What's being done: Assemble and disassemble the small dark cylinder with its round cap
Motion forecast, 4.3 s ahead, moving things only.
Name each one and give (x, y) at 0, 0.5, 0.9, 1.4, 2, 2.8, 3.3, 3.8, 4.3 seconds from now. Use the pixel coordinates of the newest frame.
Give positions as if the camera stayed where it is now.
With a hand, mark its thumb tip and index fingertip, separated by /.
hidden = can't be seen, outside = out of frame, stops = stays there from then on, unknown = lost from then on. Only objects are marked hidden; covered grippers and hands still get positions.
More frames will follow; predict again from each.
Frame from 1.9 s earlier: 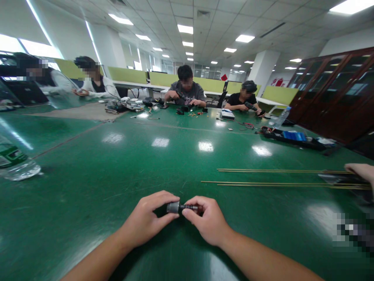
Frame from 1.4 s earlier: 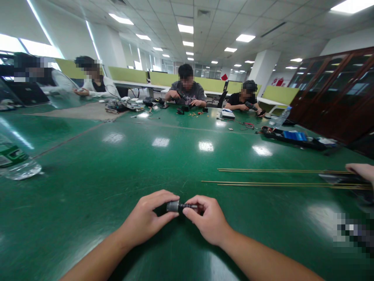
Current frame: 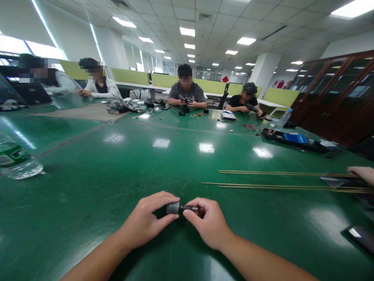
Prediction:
right hand: (186, 211)/(185, 212) (187, 212)/(185, 211) (187, 212)/(186, 210) (188, 210)/(186, 210) (188, 209)/(188, 210) (189, 208)/(188, 207) (190, 207)/(189, 207) stops

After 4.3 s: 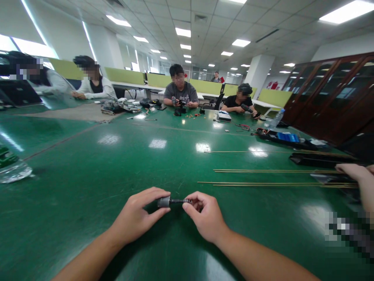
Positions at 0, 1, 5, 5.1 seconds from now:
small dark cylinder with round cap: (169, 202) (168, 200) hidden (133, 168)
right hand: (185, 204)/(185, 204) (186, 203)/(186, 203) (171, 233)/(167, 229) (181, 210)/(178, 205)

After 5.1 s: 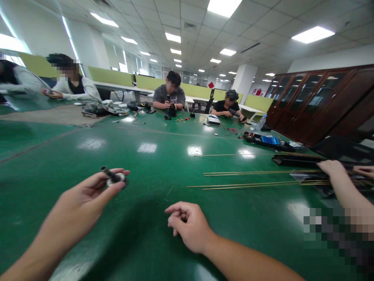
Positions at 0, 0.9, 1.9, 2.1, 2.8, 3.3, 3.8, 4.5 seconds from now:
small dark cylinder with round cap: (115, 178) (159, 219) stops
left hand: (125, 182)/(126, 173) (158, 227)/(161, 216) stops

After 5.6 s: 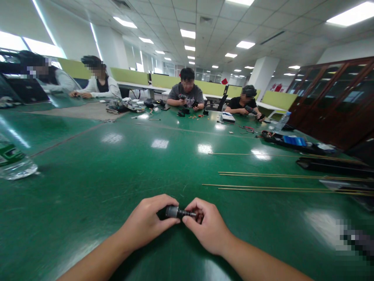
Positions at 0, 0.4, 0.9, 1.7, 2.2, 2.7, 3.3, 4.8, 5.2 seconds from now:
left hand: (177, 219)/(178, 209) (176, 219)/(178, 209) (176, 218)/(178, 208) (175, 217)/(177, 207) (174, 216)/(176, 206) (174, 216)/(176, 205) (173, 215)/(175, 205) stops

